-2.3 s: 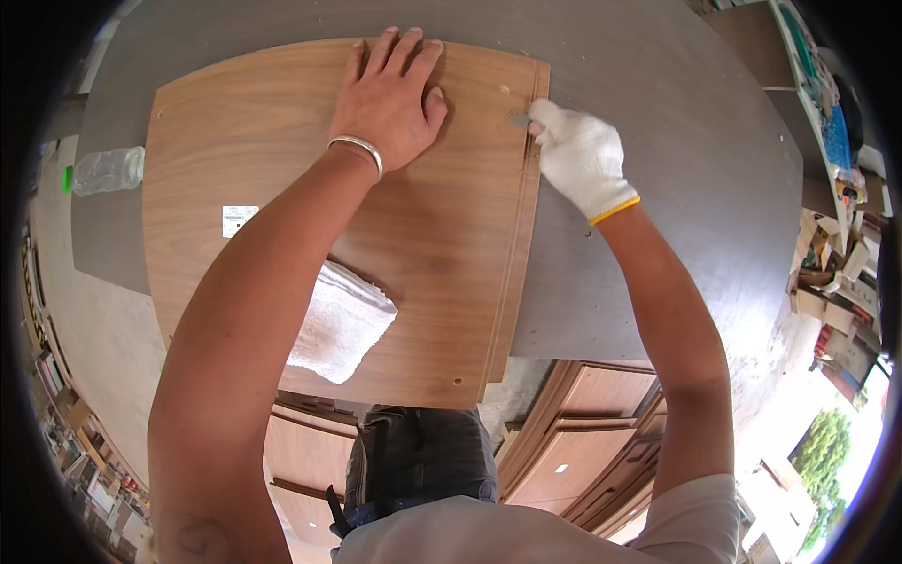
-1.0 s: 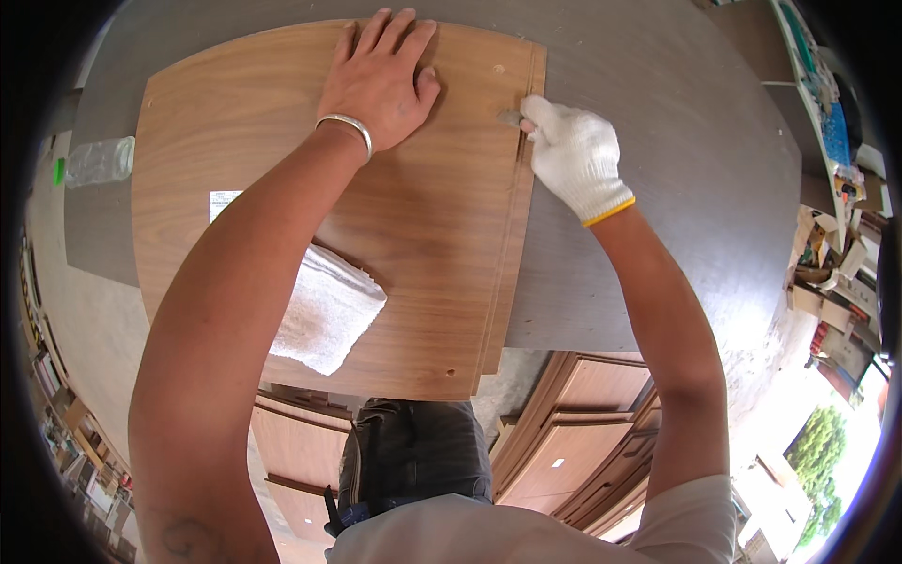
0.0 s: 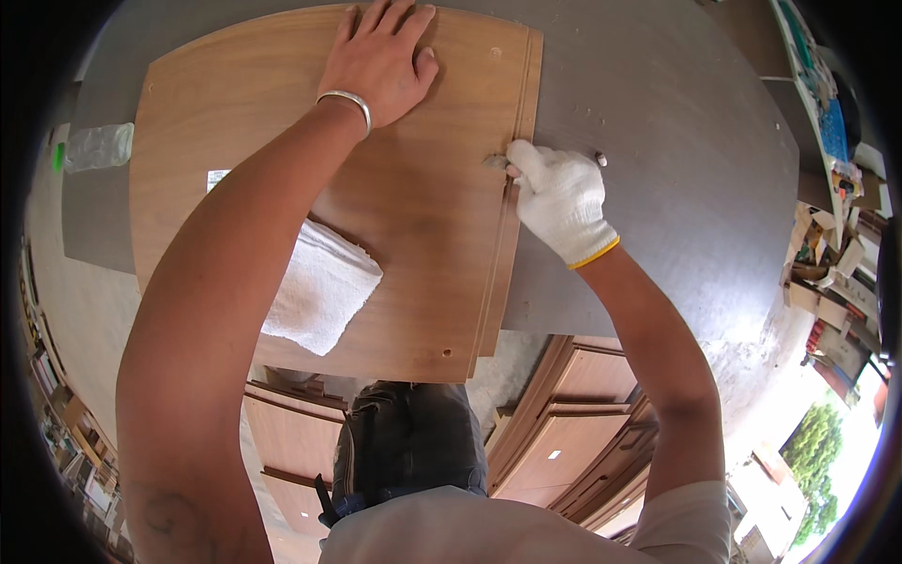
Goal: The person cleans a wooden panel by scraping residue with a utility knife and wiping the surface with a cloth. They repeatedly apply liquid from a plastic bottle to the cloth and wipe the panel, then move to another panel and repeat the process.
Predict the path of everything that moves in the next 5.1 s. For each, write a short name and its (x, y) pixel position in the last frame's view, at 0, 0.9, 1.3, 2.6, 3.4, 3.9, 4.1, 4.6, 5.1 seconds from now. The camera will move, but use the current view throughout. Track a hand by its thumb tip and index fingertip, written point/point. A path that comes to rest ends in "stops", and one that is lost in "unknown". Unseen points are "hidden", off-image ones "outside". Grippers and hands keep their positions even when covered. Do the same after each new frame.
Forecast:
small utility knife: (499, 162) (464, 338) (459, 374) (483, 374) (476, 372) (518, 107) (515, 109) (497, 152) (492, 175)
stained white cloth: (321, 288) (321, 288) (321, 288) (321, 288) (321, 288) (312, 198) stops
left hand: (422, 50)/(418, 6) (418, 32)/outside (416, 27)/outside (468, 263)/(494, 217) (446, 258)/(480, 230) (346, 218)/(362, 160) (342, 215)/(360, 157) (334, 215)/(351, 160) (332, 212)/(350, 157)
right hand: (524, 169)/(519, 165) (491, 343)/(486, 338) (478, 386)/(478, 383) (485, 379)/(479, 374) (481, 380)/(481, 365) (540, 111)/(534, 117) (533, 113)/(530, 120) (524, 159)/(517, 155) (517, 176)/(513, 171)

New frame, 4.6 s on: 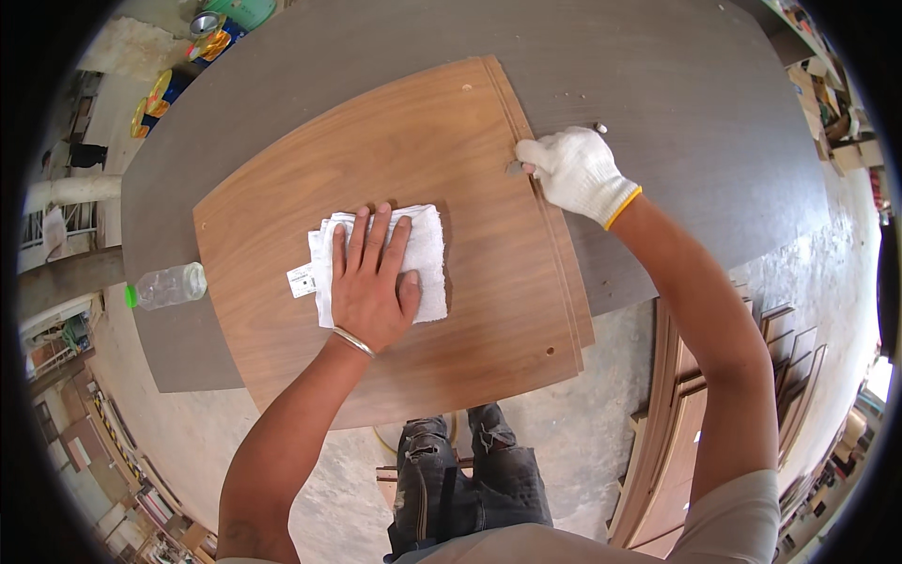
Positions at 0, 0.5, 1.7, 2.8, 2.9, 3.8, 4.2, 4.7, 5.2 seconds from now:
small utility knife: (517, 168) (523, 188) (584, 365) (563, 364) (534, 372) (428, 387) (493, 374) (352, 407) (485, 378)
stained white cloth: (382, 265) (382, 265) (379, 255) (398, 248) (397, 247) (387, 244) (382, 284) stops
left hand: (408, 272)/(404, 222) (406, 271)/(402, 220) (400, 259)/(399, 211) (422, 248)/(414, 201) (420, 246)/(414, 199) (408, 238)/(402, 188) (266, 296)/(258, 260) (278, 293)/(269, 258) (285, 289)/(274, 252)
right hand: (541, 162)/(534, 162) (543, 178)/(538, 176) (596, 372)/(597, 371) (563, 381)/(564, 372) (542, 390)/(539, 378) (432, 405)/(436, 402) (493, 386)/(497, 382) (359, 419)/(360, 417) (478, 386)/(487, 379)

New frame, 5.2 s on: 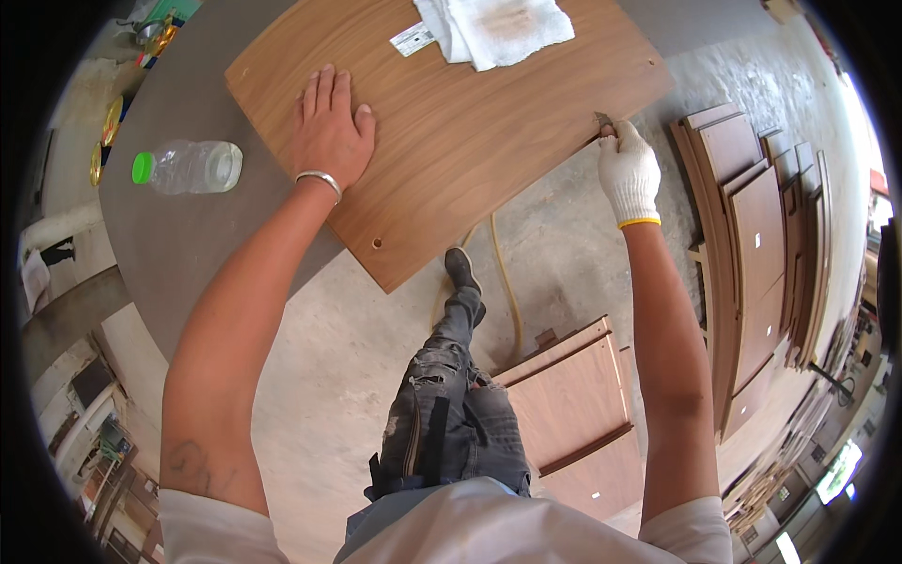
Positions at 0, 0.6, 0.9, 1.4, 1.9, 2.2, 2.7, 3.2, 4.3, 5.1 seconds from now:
small utility knife: (605, 123) (454, 233) (415, 264) (434, 354) (519, 310) (565, 275) (578, 161) (538, 185) (457, 224) (568, 274)
left hand: (360, 105)/(341, 71) (370, 99)/(346, 66) (368, 99)/(344, 64) (364, 104)/(344, 71) (489, 237)/(505, 183) (520, 221)/(544, 181) (466, 243)/(492, 209) (355, 203)/(363, 160) (361, 194)/(372, 144) (509, 223)/(512, 166)
right hand: (603, 131)/(605, 129) (455, 250)/(461, 247) (420, 284)/(425, 277) (440, 359)/(440, 355) (517, 314)/(519, 312) (559, 284)/(561, 271) (584, 173)/(584, 164) (552, 192)/(557, 186) (458, 245)/(471, 237) (566, 284)/(559, 274)

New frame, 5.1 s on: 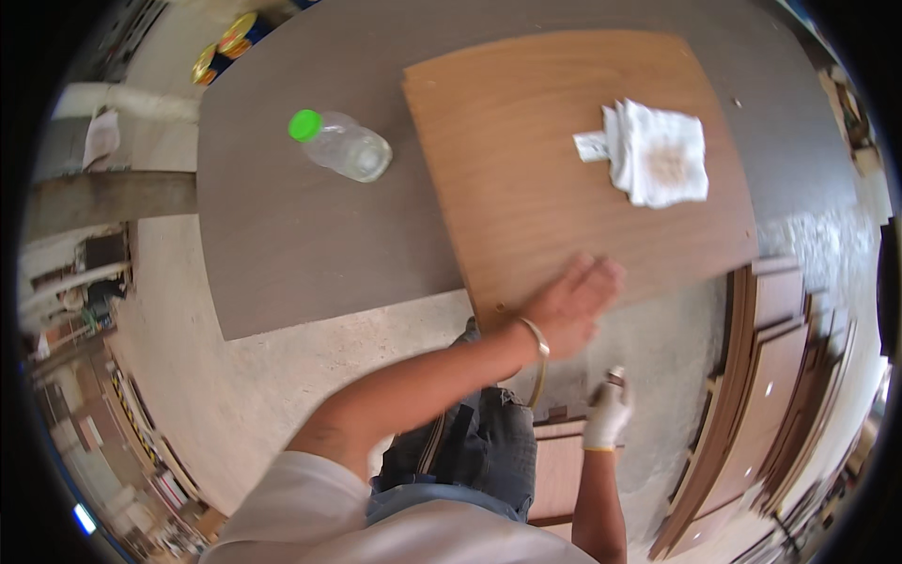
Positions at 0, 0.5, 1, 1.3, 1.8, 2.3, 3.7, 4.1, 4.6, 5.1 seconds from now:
small utility knife: (616, 375) (613, 250) (498, 235) (378, 263) (513, 146) (620, 167) (376, 199) stops
stained white cloth: (657, 154) (657, 154) (657, 154) (657, 154) (657, 154) (657, 154) (653, 119) (676, 81) (651, 89) (716, 172)
clear plastic bottle with green cap: (342, 147) (342, 147) (342, 147) (342, 147) (342, 147) (342, 147) (351, 143) (353, 142) (558, 109) (739, 101)
left hand: (595, 324)/(615, 281) (506, 289)/(519, 244) (515, 322)/(517, 282) (495, 381)/(493, 364) (489, 165)/(473, 129) (492, 92)/(483, 65) (377, 165)/(352, 153) (381, 164)/(351, 152) (486, 174)/(454, 130) (630, 107)/(636, 97)
right hand: (610, 381)/(608, 372) (622, 278)/(618, 266) (532, 276)/(521, 251) (382, 275)/(384, 267) (528, 183)/(512, 160) (627, 192)/(612, 184) (684, 136)/(670, 118) (748, 134)/(677, 88) (664, 98)/(632, 71) (730, 178)/(688, 154)

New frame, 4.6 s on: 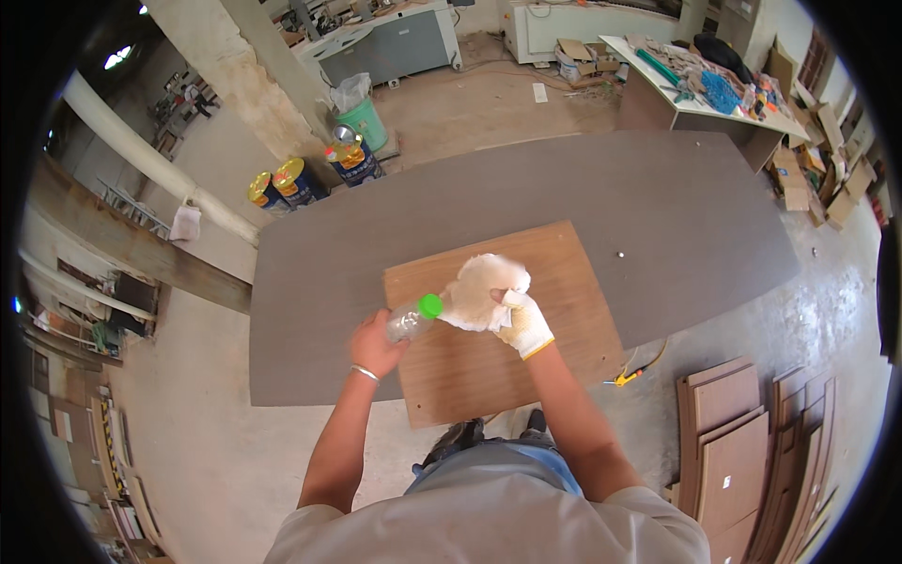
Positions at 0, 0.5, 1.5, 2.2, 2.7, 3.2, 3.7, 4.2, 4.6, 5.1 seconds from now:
stained white cloth: (485, 292) (537, 327) (471, 368) (612, 357) (574, 257) (567, 236) (571, 231) (502, 244) (388, 272) (378, 285)
clear plastic bottle with green cap: (410, 320) (455, 310) (334, 340) (311, 331) stops
left hand: (404, 339)/(391, 319) (450, 312)/(456, 305) (346, 348)/(331, 340) (472, 371)/(469, 344) (469, 388)/(467, 362) (473, 382)/(471, 356) (481, 384)/(479, 360) (480, 383)/(478, 361) (495, 383)/(492, 362) (502, 377)/(500, 365)
right hand: (497, 293)/(491, 276) (555, 329)/(538, 317) (510, 366)/(492, 355) (591, 382)/(613, 361) (560, 281)/(576, 265) (554, 257)/(569, 241) (559, 251)/(570, 236) (495, 254)/(498, 246) (392, 287)/(386, 268) (384, 306)/(380, 298)

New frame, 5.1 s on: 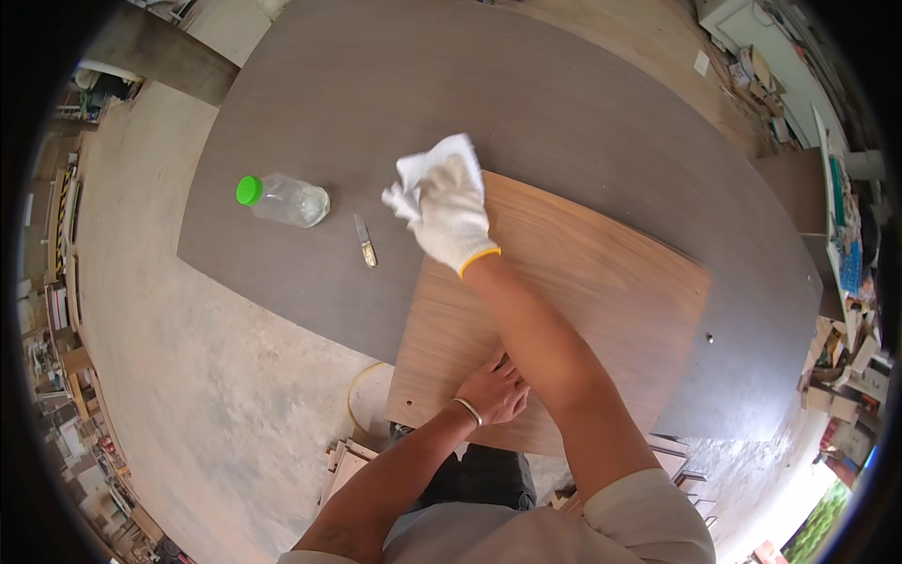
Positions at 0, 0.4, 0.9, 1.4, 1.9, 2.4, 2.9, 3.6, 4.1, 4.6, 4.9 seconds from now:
stained white cloth: (437, 176) (458, 175) (413, 353) (427, 423) (419, 421) (613, 465) (599, 434) (401, 420) (584, 436) (567, 432) (584, 433)
left hand: (527, 396)/(531, 376) (527, 389)/(541, 356) (521, 411)/(528, 393) (446, 432)/(464, 415) (462, 304)/(469, 260) (444, 296)/(452, 254) (476, 359)/(505, 326) (477, 355)/(509, 326) (476, 351)/(509, 325) unknown
right hand: (427, 213)/(426, 193) (448, 220)/(460, 184) (428, 359)/(402, 338) (446, 446)/(432, 437) (423, 451)/(414, 430) (607, 465)/(600, 452) (540, 435)/(557, 423) (400, 430)/(408, 412) (554, 440)/(583, 434) (554, 442)/(579, 433) (573, 439)/(603, 436)

